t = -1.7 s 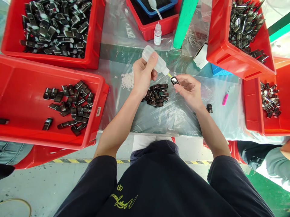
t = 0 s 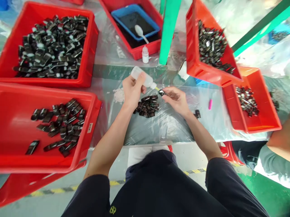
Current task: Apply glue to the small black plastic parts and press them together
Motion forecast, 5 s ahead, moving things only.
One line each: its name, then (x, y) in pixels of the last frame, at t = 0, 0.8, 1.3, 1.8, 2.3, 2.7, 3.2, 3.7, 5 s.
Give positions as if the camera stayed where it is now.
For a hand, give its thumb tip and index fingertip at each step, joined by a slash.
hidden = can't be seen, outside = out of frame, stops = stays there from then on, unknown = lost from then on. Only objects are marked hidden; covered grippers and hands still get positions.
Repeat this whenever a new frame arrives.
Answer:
translucent glue squeeze bottle: (143, 78) (134, 76) (134, 75) (134, 75) (136, 76) (136, 76) (138, 76) (139, 77) (143, 79)
small black plastic part: (162, 93) (166, 90) (163, 100) (164, 106) stops
small black plastic part: hidden hidden hidden (196, 119) (183, 102) (172, 89) (169, 87) (162, 91) (161, 93)
left hand: (145, 71)/(143, 85) (130, 63)/(135, 78) (128, 63)/(134, 79) (128, 61)/(134, 77) (131, 63)/(136, 78) (129, 62)/(136, 79) (131, 64)/(138, 80) (132, 64)/(141, 82) (137, 71)/(145, 86)
right hand: (161, 97)/(160, 92) (165, 92)/(165, 89) (162, 102)/(160, 100) (195, 117)/(194, 114) (182, 103)/(179, 100) (169, 87)/(170, 90) (167, 89)/(165, 84) (161, 94)/(159, 92) (160, 96)/(158, 94)

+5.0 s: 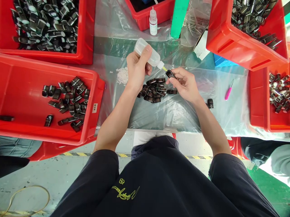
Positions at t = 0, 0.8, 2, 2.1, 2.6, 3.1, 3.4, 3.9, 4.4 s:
left hand: (141, 39)/(151, 63) (152, 43)/(151, 63) (145, 36)/(149, 61) (145, 35)/(149, 61) (147, 37)/(150, 62) (147, 36)/(149, 62) (148, 37)/(149, 62) (145, 35)/(148, 62) (144, 35)/(147, 61)
right hand: (169, 78)/(166, 76) (169, 79)/(166, 77) (173, 75)/(168, 65) (172, 76)/(169, 65) (171, 76)/(169, 66) (171, 76)/(169, 68) stops

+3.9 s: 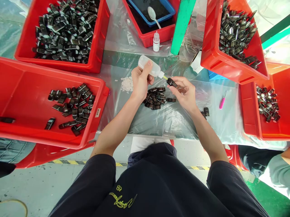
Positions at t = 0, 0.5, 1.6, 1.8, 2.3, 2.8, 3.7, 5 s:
small black plastic part: (172, 83) (171, 83) (172, 93) stops
small black plastic part: (203, 115) (203, 115) (203, 115) (204, 114) (191, 96) (188, 82) (173, 86) (172, 86)
left hand: (150, 54)/(151, 74) (149, 53)/(150, 73) (142, 50)/(145, 70) (141, 50)/(145, 73) (145, 53)/(146, 75) (143, 53)/(145, 74) (150, 54)/(151, 75) (157, 61)/(154, 77)
right hand: (170, 87)/(169, 79) (170, 86)/(169, 80) (202, 99)/(201, 100) (202, 114)/(204, 115) (189, 96)/(186, 95) (183, 78)/(183, 86) (172, 88)/(170, 86) (173, 89)/(170, 87)

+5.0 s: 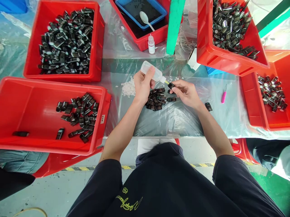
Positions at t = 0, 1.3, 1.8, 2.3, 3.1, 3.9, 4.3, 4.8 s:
translucent glue squeeze bottle: (152, 72) (152, 71) (152, 71) (151, 70) (152, 70) (151, 70) (146, 68) (142, 67)
small black plastic part: (171, 86) (171, 86) (173, 84) (173, 84) (173, 84) (173, 84) (176, 82) (173, 93)
left hand: (153, 63)/(153, 79) (153, 62)/(151, 78) (150, 61)/(152, 77) (152, 61)/(152, 77) (152, 65)/(152, 77) (152, 64)/(152, 77) (144, 58)/(149, 76) (140, 55)/(143, 78)
right hand: (172, 88)/(169, 87) (173, 88)/(168, 87) (170, 89)/(170, 81) (170, 89)/(171, 81) (171, 88)/(171, 82) (170, 88)/(171, 82) (174, 85)/(174, 80) (172, 97)/(171, 93)

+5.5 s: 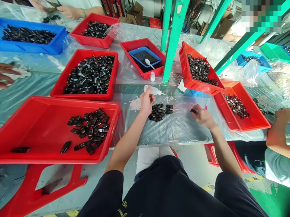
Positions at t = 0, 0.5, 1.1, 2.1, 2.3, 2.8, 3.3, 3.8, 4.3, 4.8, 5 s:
small black plastic part: (194, 111) (175, 100) (178, 94) (170, 98) (170, 99) (170, 99) (169, 99) (169, 100) (170, 98) stops
left hand: (151, 83)/(151, 95) (151, 82)/(151, 95) (151, 83)/(151, 95) (155, 85)/(154, 95) stops
right hand: (191, 113)/(191, 110) (173, 101)/(172, 102) (176, 94)/(174, 96) (170, 101)/(167, 100) (170, 100)/(166, 100) (171, 100)/(167, 100) (170, 101)/(166, 101) (170, 101)/(166, 101) (172, 99)/(166, 99) (170, 100)/(169, 95) (170, 100)/(169, 95)

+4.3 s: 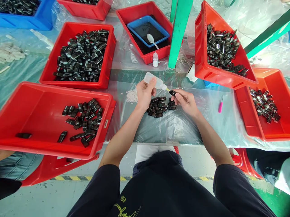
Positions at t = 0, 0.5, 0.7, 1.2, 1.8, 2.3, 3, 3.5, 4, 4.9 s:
translucent glue squeeze bottle: (155, 81) (155, 81) (155, 81) (155, 81) (155, 82) (155, 82) (154, 81) (150, 76) (153, 81) (153, 82)
small black plastic part: (173, 93) (176, 91) (176, 90) (176, 91) (176, 92) (176, 92) (178, 91) (181, 91) stops
left hand: (157, 74)/(154, 87) (157, 74)/(156, 88) (156, 73)/(155, 86) (155, 74)/(155, 87) (157, 76)/(155, 87) (156, 77)/(155, 87) (153, 75)/(156, 86) (155, 82)/(146, 76) (156, 86)/(152, 79) (169, 95)/(167, 96)
right hand: (175, 94)/(169, 92) (174, 94)/(173, 87) (174, 94)/(173, 87) (174, 94)/(173, 87) (175, 95)/(172, 88) (174, 95)/(172, 89) (175, 94)/(175, 88) (177, 92)/(179, 91) stops

